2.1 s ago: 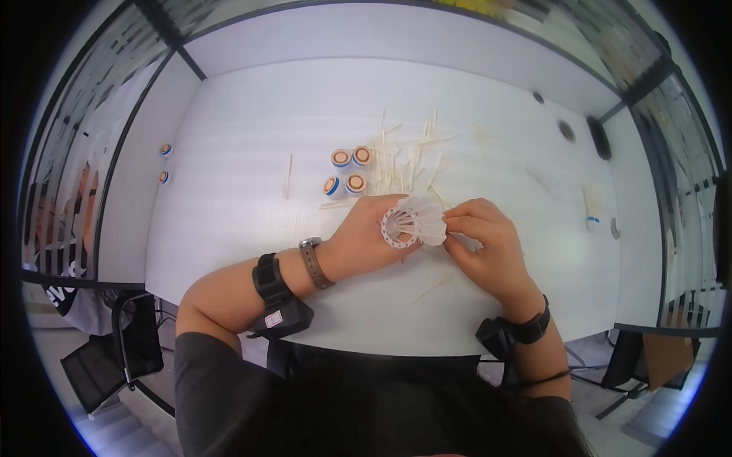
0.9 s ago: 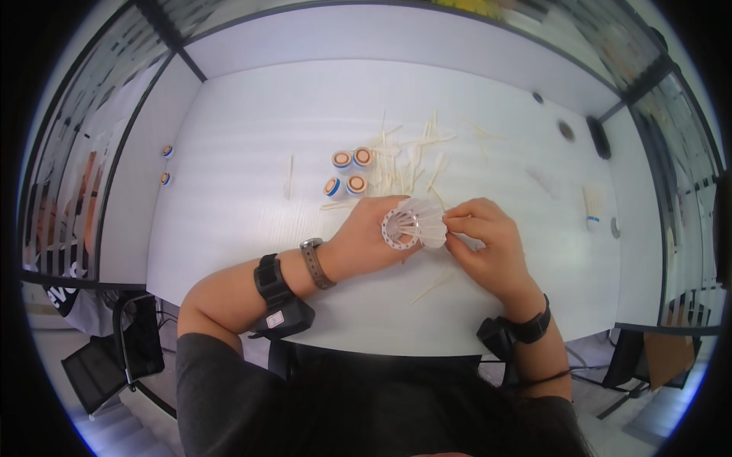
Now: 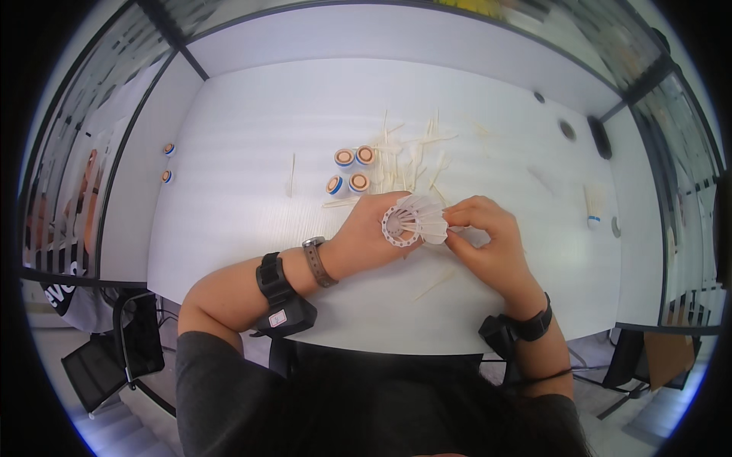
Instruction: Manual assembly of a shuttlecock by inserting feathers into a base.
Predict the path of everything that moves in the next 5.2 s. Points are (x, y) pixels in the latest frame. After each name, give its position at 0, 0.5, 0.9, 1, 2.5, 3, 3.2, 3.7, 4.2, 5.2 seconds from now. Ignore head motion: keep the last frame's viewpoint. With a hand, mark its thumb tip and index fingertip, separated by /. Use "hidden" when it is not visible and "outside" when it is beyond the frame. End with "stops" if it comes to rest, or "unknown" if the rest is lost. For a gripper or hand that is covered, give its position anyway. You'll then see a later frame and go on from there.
white feather: hidden hidden hidden hidden hidden hidden (441, 225) (452, 212) (462, 211) (461, 203)
right hand: (448, 233)/(443, 225) (445, 238)/(444, 230) (444, 237)/(444, 229) (444, 236)/(444, 229) (443, 239)/(442, 231) (442, 242)/(445, 235) (441, 245)/(444, 238) (452, 218)/(457, 217) (464, 208)/(463, 208) (472, 197)/(466, 208)

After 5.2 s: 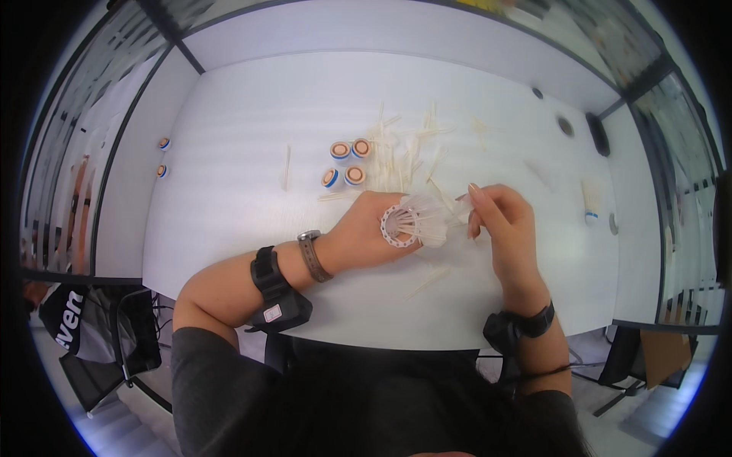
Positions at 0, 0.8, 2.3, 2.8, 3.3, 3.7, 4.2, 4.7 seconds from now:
partly assembled white shuttlecock: (412, 222) (412, 223) (412, 180) (408, 181) (424, 192) (440, 196) (434, 186) (420, 225)
white feather: (462, 200) (465, 203) (457, 207) (477, 187) hidden hidden hidden (465, 218)
left hand: (422, 241)/(429, 228) (426, 242)/(427, 227) (415, 207)/(419, 170) (418, 206)/(417, 186) (466, 206)/(451, 168) (462, 217)/(447, 180) (441, 229)/(431, 180) (433, 241)/(429, 227)
right hand: (473, 193)/(467, 205) (459, 211)/(455, 190) (468, 209)/(477, 197) (484, 201)/(490, 184) unknown

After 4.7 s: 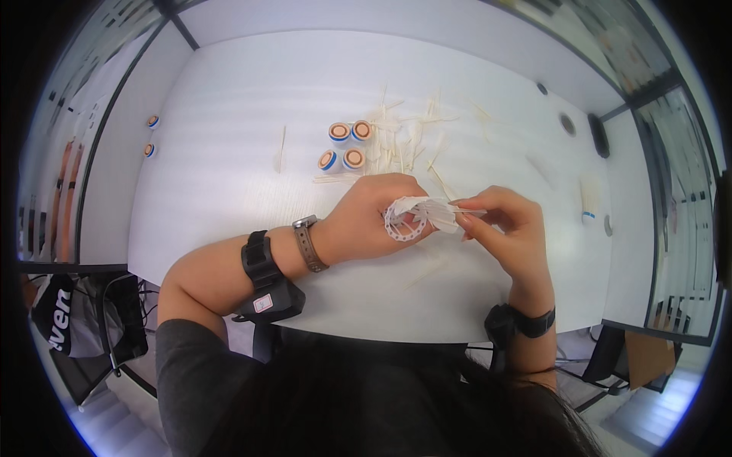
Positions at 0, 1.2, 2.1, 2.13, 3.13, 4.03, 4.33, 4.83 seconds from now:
partly assembled white shuttlecock: (420, 216) (414, 199) (421, 190) (421, 190) (427, 204) (428, 204) (428, 208) (433, 219)
white feather: (467, 211) (471, 193) (474, 208) (477, 209) (466, 208) (461, 219) (458, 227) (458, 229)
left hand: (432, 233)/(428, 218) (429, 216)/(428, 204) (429, 218)/(430, 184) (430, 219)/(431, 186) (436, 227)/(437, 200) (420, 203)/(423, 210) (413, 203)/(418, 211) (418, 218)/(430, 208)
right hand: (462, 219)/(460, 209) (463, 194)/(451, 189) (472, 205)/(470, 199) (471, 205)/(469, 199) (459, 206)/(462, 218) (448, 216)/(447, 229) (438, 228)/(448, 233) (441, 229)/(461, 246)

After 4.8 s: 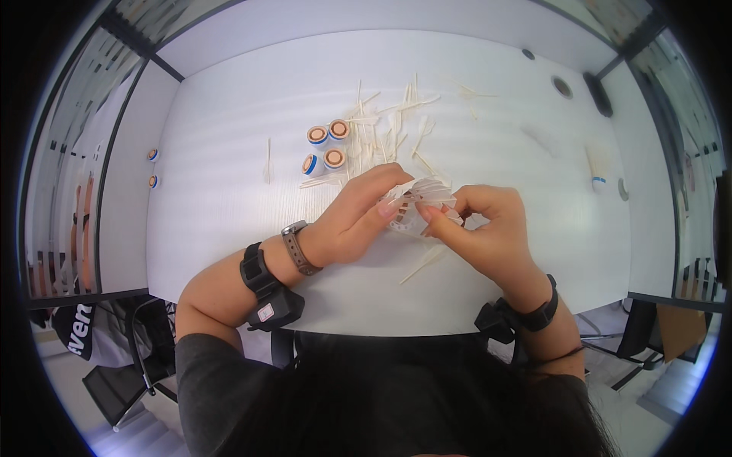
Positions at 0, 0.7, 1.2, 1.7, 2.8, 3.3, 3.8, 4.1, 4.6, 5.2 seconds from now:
left hand: (396, 204)/(415, 193) (393, 209)/(409, 186) (403, 225)/(416, 193) (405, 218)/(417, 189) (411, 221)/(419, 193) (410, 221)/(434, 182) (409, 222)/(440, 179) (400, 221)/(430, 179) (402, 228)/(428, 176) (400, 228)/(440, 178)
right hand: (426, 213)/(453, 228) (426, 198)/(436, 217) (426, 204)/(445, 219) (427, 202)/(442, 222) (427, 204)/(441, 211) (425, 205)/(418, 208) (424, 213)/(422, 216) (417, 216)/(409, 210) (403, 216)/(399, 209) (408, 222)/(407, 221)

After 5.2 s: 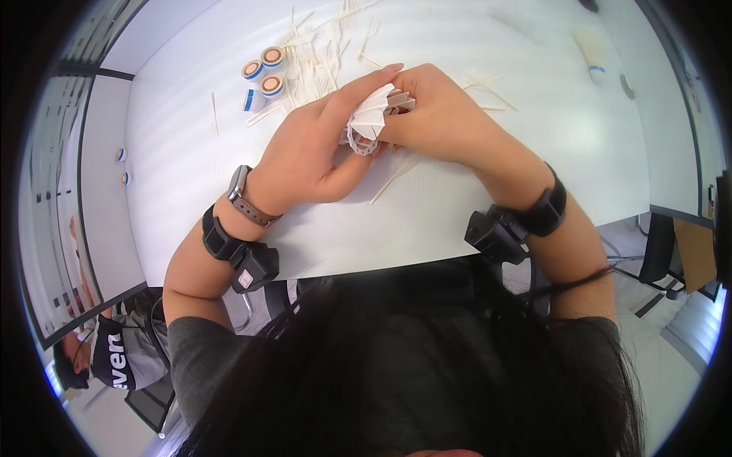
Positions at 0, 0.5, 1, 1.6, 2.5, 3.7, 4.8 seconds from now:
partly assembled white shuttlecock: (373, 118) (362, 90) (373, 87) (379, 87) (366, 73) (379, 89) (375, 97)
left hand: (364, 143)/(394, 74) (364, 123)/(361, 58) (370, 121)/(365, 56) (371, 118)/(372, 49) (369, 115)/(356, 59) (387, 136)/(363, 69) (379, 137)/(363, 90)
right hand: (369, 133)/(371, 134) (371, 110)/(377, 108) (385, 90)/(395, 107) (391, 86)/(390, 67) (391, 81)/(392, 75) (388, 90)/(397, 89) (391, 86)/(399, 91)

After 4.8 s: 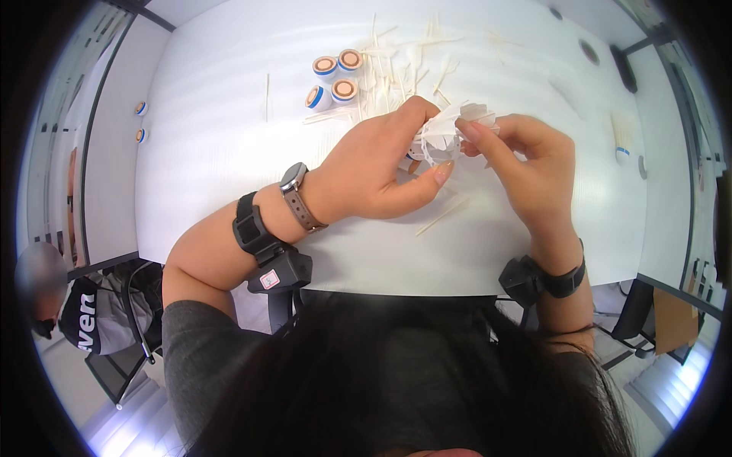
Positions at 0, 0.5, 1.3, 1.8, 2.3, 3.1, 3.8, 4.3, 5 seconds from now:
partly assembled white shuttlecock: (448, 134) (447, 137) (440, 106) (351, 50) (326, 76) (398, 81) (375, 72) (383, 82) (398, 83)
white feather: hidden hidden hidden hidden (442, 62) (471, 105) (467, 152) (467, 152) hidden
left hand: (443, 173)/(434, 122) (439, 180)/(435, 134) (438, 154)/(431, 111) (362, 74)/(390, 61) (367, 104)/(374, 59) (424, 114)/(414, 76) (417, 94)/(412, 79) (430, 109)/(421, 114) (425, 117)/(425, 94)
right hand: (468, 130)/(470, 135) (465, 133)/(470, 133) (464, 132)/(468, 114) (470, 142)/(469, 117) (453, 152)/(461, 104) (489, 117)/(474, 91) (499, 139)/(482, 76) (482, 154)/(473, 129) (521, 138)/(515, 113)

